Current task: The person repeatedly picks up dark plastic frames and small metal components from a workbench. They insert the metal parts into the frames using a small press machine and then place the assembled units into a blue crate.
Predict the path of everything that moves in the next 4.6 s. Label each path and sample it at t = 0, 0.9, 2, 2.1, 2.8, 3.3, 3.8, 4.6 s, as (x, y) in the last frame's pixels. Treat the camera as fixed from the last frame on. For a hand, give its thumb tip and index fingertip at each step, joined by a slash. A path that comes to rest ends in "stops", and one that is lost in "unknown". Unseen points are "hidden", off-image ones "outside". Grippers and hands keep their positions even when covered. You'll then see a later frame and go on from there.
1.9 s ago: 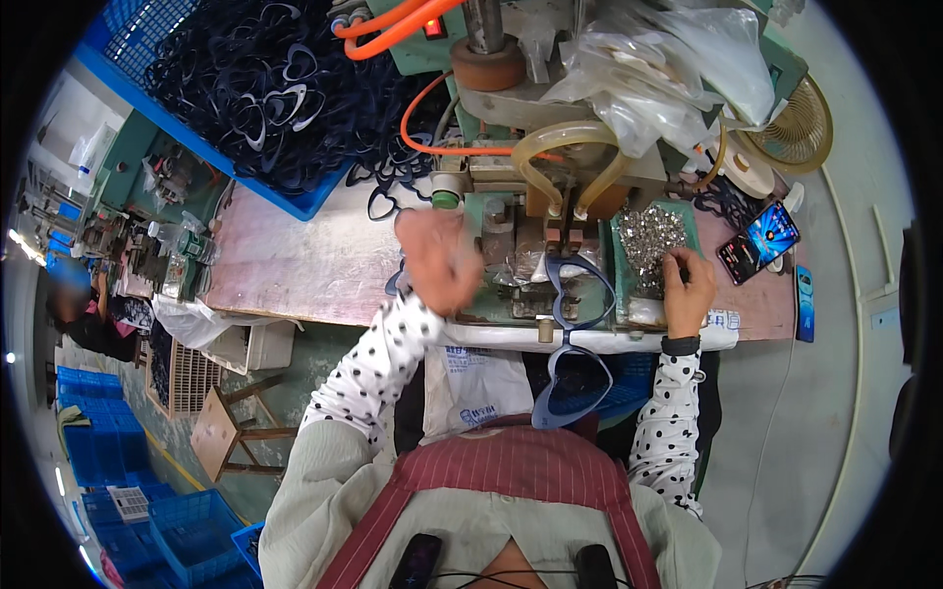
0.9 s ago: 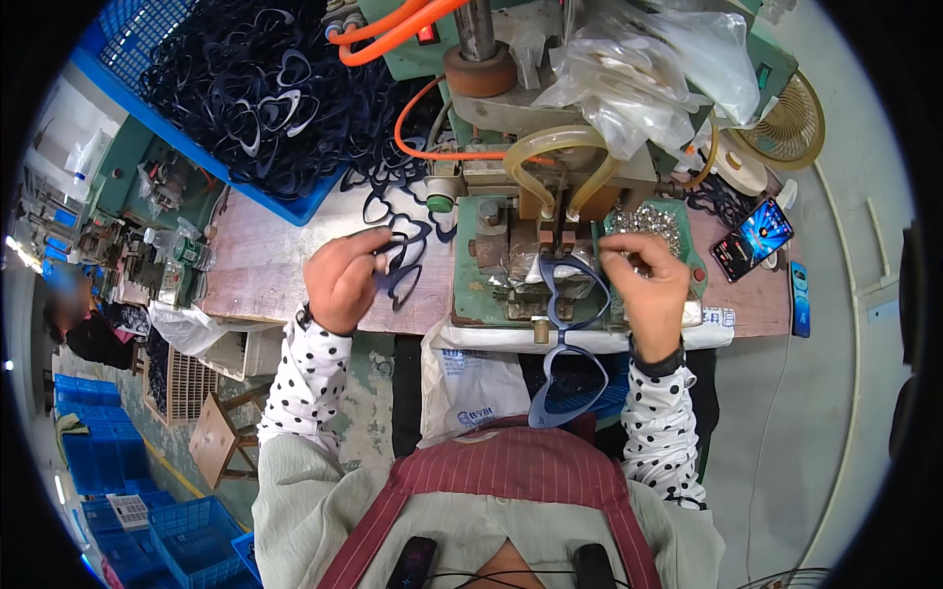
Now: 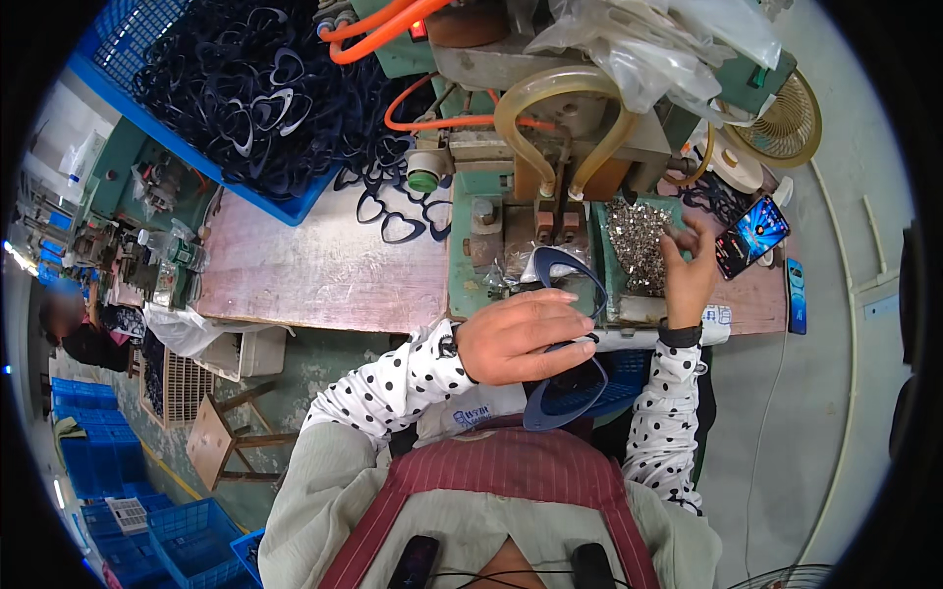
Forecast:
navy heart-shaped glasses frame: hidden (552, 341) (559, 363) (559, 362) (567, 334) (568, 335) (568, 335) (576, 345)
navy heart-shaped glasses frame: (386, 216) (386, 216) (386, 216) (386, 216) (386, 216) (386, 216) (388, 220) (547, 327)
left hand: (559, 352)/(587, 345) (544, 348)/(543, 322) (519, 341)/(540, 325) (520, 341)/(540, 326) (567, 354)/(586, 331) (525, 336)/(540, 325) (392, 221)/(389, 214) (569, 351)/(588, 332)
right hand: (662, 240)/(680, 218) (662, 248)/(662, 246) (578, 260)/(580, 235) (573, 261)/(577, 233) (662, 252)/(676, 236) (662, 251)/(665, 254) (671, 252)/(671, 247) (573, 260)/(588, 227)

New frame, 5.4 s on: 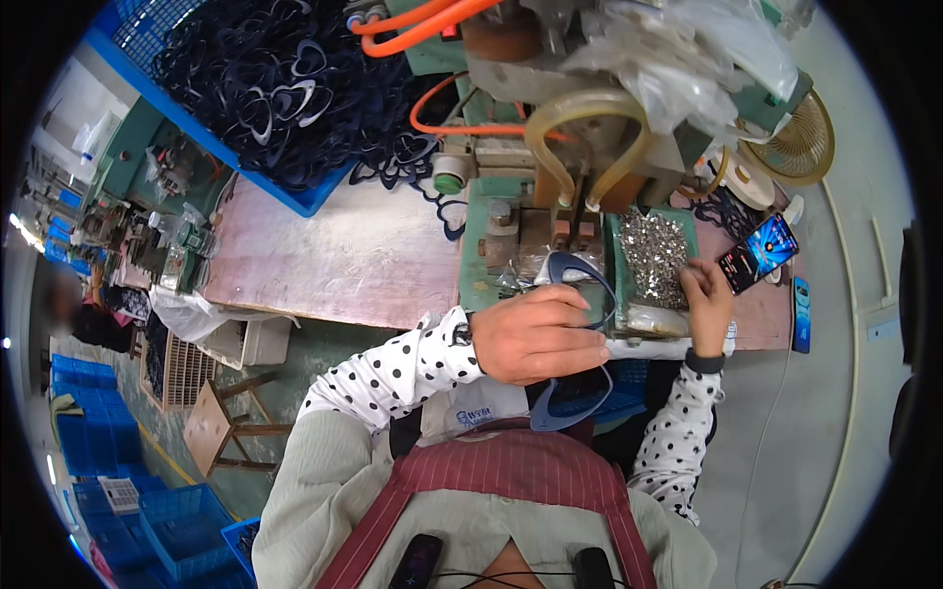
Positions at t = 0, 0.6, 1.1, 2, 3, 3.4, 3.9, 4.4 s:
navy heart-shaped glasses frame: (572, 342) (592, 338) (592, 338) (592, 338) hidden hidden hidden hidden
bunch of navy glasses frames: hidden (330, 105) (408, 111) (382, 239) stops
navy heart-shaped glasses frame: hidden hidden hidden hidden (539, 334) (575, 339) (573, 322) (573, 322)
left hand: (570, 359)/(602, 353) (423, 133)/(399, 107) (428, 101)/(427, 86) (331, 154)/(345, 170) (531, 337)/(554, 325) (570, 355)/(600, 337) (549, 344)/(577, 328) (478, 227)/(485, 216)
right hand: (682, 276)/(691, 260) (667, 267)/(671, 258) (675, 270)/(678, 264) (685, 256)/(686, 252) (571, 251)/(607, 214) (674, 268)/(686, 256) (663, 253)/(667, 252) (675, 260)/(678, 255)

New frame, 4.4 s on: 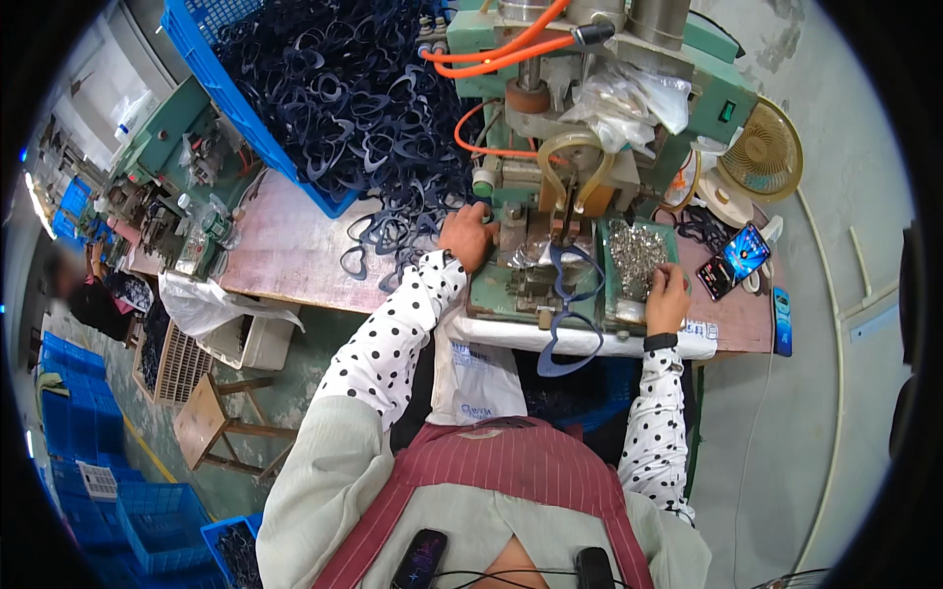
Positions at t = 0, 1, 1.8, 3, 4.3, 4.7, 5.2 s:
navy heart-shaped glasses frame: (471, 218) (479, 265) (578, 327) (570, 330) hidden hidden hidden
navy heart-shaped glasses frame: hidden hidden hidden (458, 267) (554, 314) (571, 321) (573, 322)
left hand: (488, 237)/(495, 228) (476, 251)/(488, 225) (573, 330)/(594, 304) (470, 251)/(474, 234) (558, 325)/(575, 294) (573, 336)/(596, 310) (476, 286)/(486, 269)
right hand: (660, 269)/(663, 265) (568, 245)/(592, 221) (654, 279)/(658, 277) (629, 257)/(627, 245) (572, 240)/(606, 210) (658, 283)/(671, 269) (659, 273)/(661, 272)

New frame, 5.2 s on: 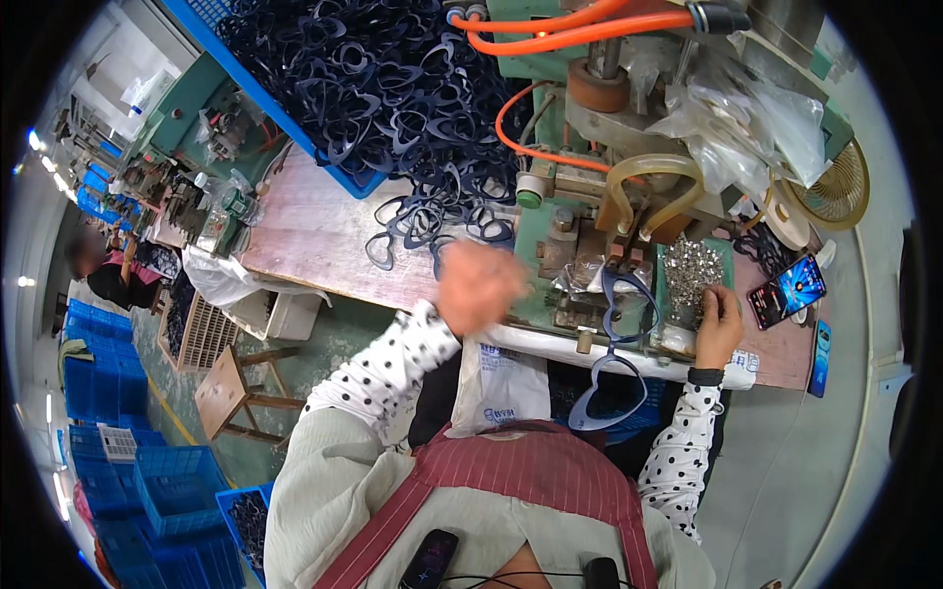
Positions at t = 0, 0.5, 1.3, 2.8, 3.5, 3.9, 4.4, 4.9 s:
navy heart-shaped glasses frame: hidden (436, 212) (598, 316) (533, 171) (616, 352) stops
navy heart-shaped glasses frame: (485, 292) (485, 292) (485, 292) (485, 292) (485, 292) (485, 292) (457, 287) (599, 305)
left hand: (511, 294)/(523, 278) (451, 213)/(444, 206) (608, 347)/(635, 337) (540, 189)/(546, 178) (613, 369)/(641, 350) (528, 335)/(549, 321) (472, 285)/(466, 276) (606, 352)/(632, 334)
right hand: (710, 293)/(711, 291) (717, 294)/(720, 286) (720, 292)/(729, 279) (615, 263)/(650, 237) (702, 313)/(715, 306) (710, 301)/(712, 294) (710, 301)/(713, 293) (648, 281)/(655, 259)

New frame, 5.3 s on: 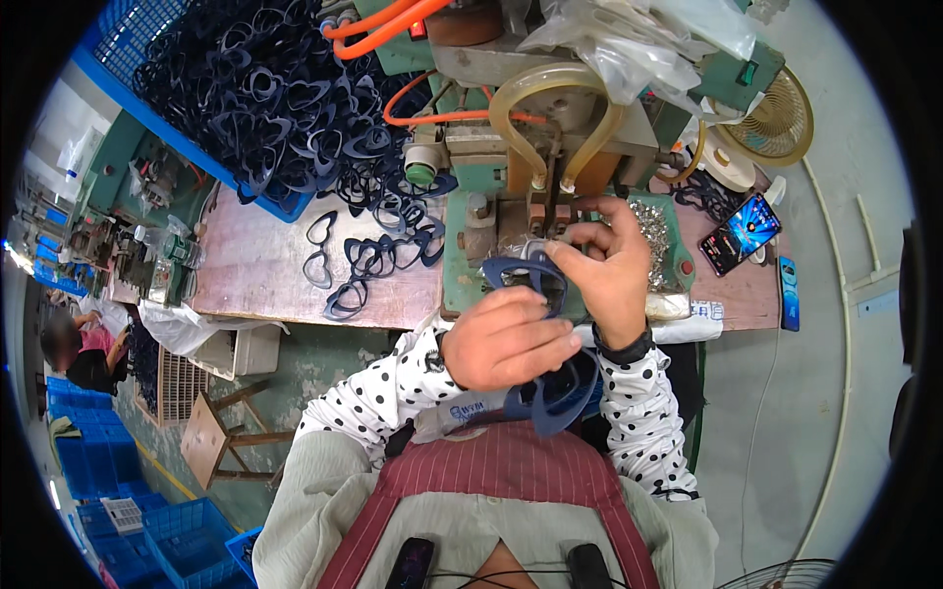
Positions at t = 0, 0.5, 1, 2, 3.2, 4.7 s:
navy heart-shaped glasses frame: (533, 331) (403, 158) (560, 327) (566, 322) hidden hidden
navy heart-shaped glasses frame: (374, 256) (374, 256) (374, 256) (382, 251) (543, 361) (566, 325)
left hand: (556, 360)/(574, 336) (425, 179)/(438, 161) (559, 351)/(587, 326) (385, 239)/(368, 247) (547, 366)/(572, 356) (425, 255)/(411, 235)
right hand: (550, 246)/(578, 209) (544, 241)/(574, 197) (655, 249)/(668, 233) (656, 249)/(658, 242) (542, 242)/(575, 203) (654, 255)/(659, 250)

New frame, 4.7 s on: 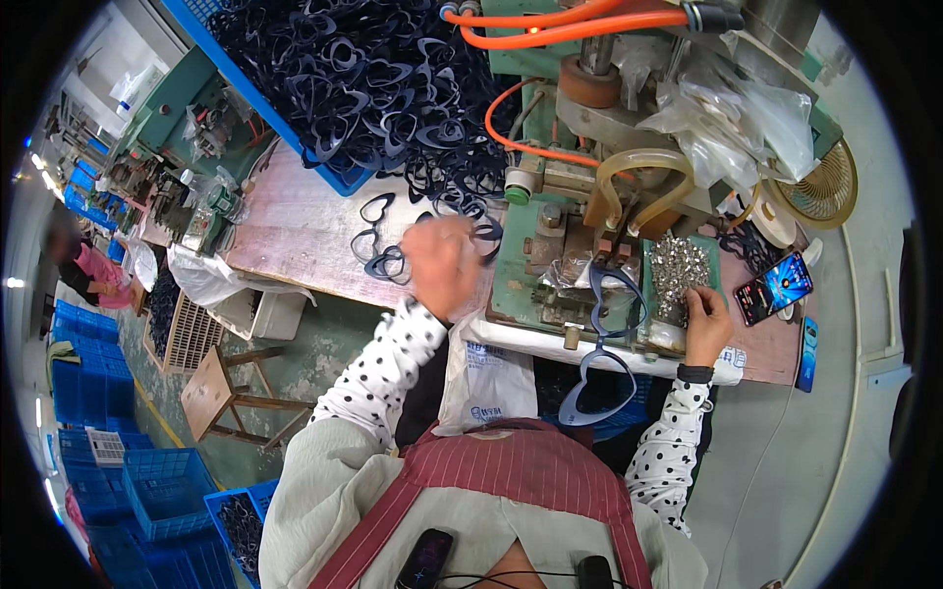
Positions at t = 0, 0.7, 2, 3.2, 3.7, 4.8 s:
navy heart-shaped glasses frame: (404, 256) (519, 281) (604, 346) (602, 346) (602, 346) hidden
navy heart-shaped glasses frame: (421, 258) (421, 258) (421, 258) (412, 263) (483, 260) (604, 347)
left hand: (480, 254)/(471, 232) (538, 292)/(556, 276) (597, 356)/(627, 351) (400, 247)/(393, 238) (471, 234)/(474, 234) (595, 365)/(627, 344)
right hand: (692, 294)/(697, 289) (680, 276)/(681, 263) (690, 294)/(701, 282) (691, 290)/(694, 286) (638, 284)/(641, 272) (680, 308)/(691, 298)

